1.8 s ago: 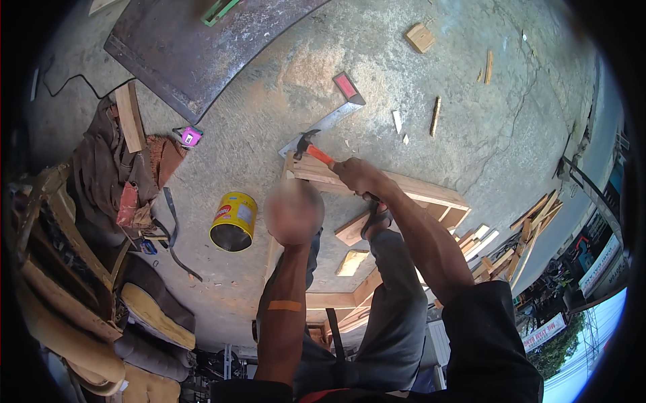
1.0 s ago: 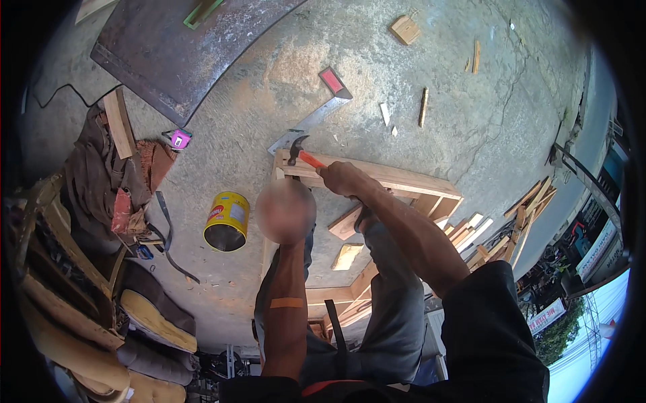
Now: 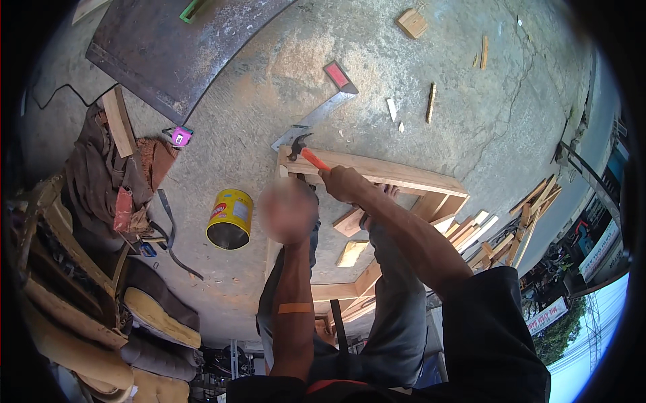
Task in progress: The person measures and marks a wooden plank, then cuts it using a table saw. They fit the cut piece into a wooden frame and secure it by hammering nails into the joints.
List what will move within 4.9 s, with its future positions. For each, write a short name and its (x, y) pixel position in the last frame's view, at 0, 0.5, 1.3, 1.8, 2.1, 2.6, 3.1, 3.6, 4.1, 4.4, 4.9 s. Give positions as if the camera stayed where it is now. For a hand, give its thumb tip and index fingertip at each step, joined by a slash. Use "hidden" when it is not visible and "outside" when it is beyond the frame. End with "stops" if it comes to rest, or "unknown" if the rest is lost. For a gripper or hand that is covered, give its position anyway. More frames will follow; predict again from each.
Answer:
claw hammer with orange handle: (313, 159) (313, 158) (310, 159) (312, 160) (306, 152) (311, 144) (381, 176) (392, 204) (385, 207) (386, 210) (377, 207)
small metal nail: hidden hidden hidden hidden hidden hidden hidden hidden hidden (236, 147) (275, 144)
left hand: (287, 190)/(276, 193) (289, 189)/(278, 192) (287, 190)/(277, 193) (285, 189)/(275, 192) (282, 190)/(274, 193) (282, 189)/(272, 193) (239, 150)/(242, 161) (228, 137)/(221, 138) (237, 152)/(231, 155) (233, 146)/(227, 150) (273, 133)/(268, 129)
right hand: (326, 156)/(334, 170) (323, 159)/(332, 162) (320, 175)/(328, 176) (320, 174)/(327, 174) (319, 166)/(329, 172) (318, 170)/(322, 173) (380, 194)/(381, 206) (391, 223)/(390, 233) (381, 227)/(382, 236) (382, 230)/(383, 238) (372, 229)/(376, 239)

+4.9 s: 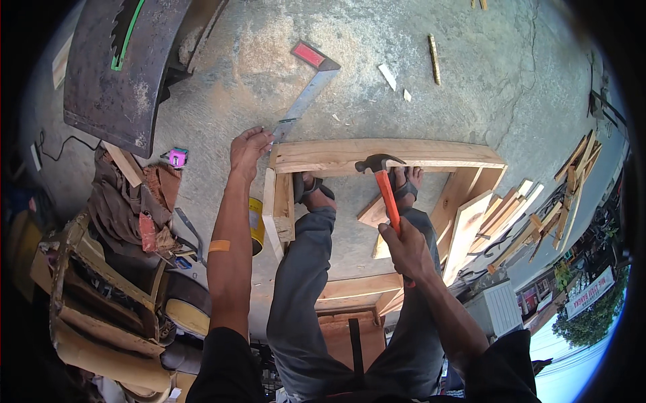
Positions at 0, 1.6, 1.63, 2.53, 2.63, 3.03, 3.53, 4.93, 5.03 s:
claw hammer with orange handle: (389, 196) (316, 70) (324, 75) (301, 90) (376, 72) (310, 144) (367, 80) (303, 145) (297, 112)
left hand: (264, 132)/(262, 128) (276, 190)/(253, 181) (279, 192)/(255, 185) (278, 191)/(272, 193) (279, 191)/(273, 194) (280, 193)/(274, 196) (276, 192)/(272, 197) (279, 188)/(276, 195) (281, 190)/(278, 197)
right hand: (384, 225)/(392, 234) (310, 123)/(323, 122) (308, 126)/(321, 127) (318, 104)/(330, 117) (322, 113)/(334, 124) (319, 143)/(333, 147) (321, 124)/(330, 140) (311, 143)/(338, 155) (309, 136)/(335, 152)

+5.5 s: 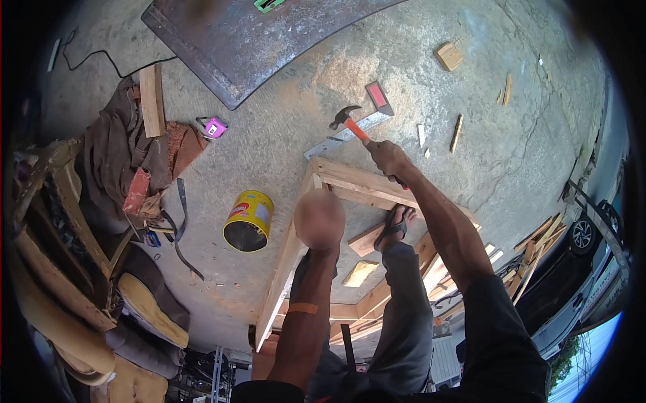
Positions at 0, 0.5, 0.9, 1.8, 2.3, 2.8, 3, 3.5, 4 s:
claw hammer with orange handle: (356, 131) (400, 191) (462, 238) (459, 256) (470, 247) (433, 230) (401, 207) (277, 181) (286, 175)
small metal nail: hidden hidden hidden (278, 213) (301, 177) (301, 179) (301, 179) (302, 174) (307, 171)
left hand: (323, 196)/(317, 200) (296, 205)/(294, 206) (255, 216)/(256, 216) (274, 214)/(274, 208) (297, 174)/(298, 174) (294, 179)/(295, 177) (297, 178)/(297, 175) (302, 174)/(304, 173) (308, 170)/(310, 170)
right hand: (362, 149)/(374, 172) (402, 206)/(409, 218) (463, 259)/(471, 265) (462, 283)/(472, 289) (469, 273)/(475, 282) (436, 262)/(448, 265) (409, 240)/(421, 238) (296, 182)/(294, 170) (297, 176)/(301, 165)

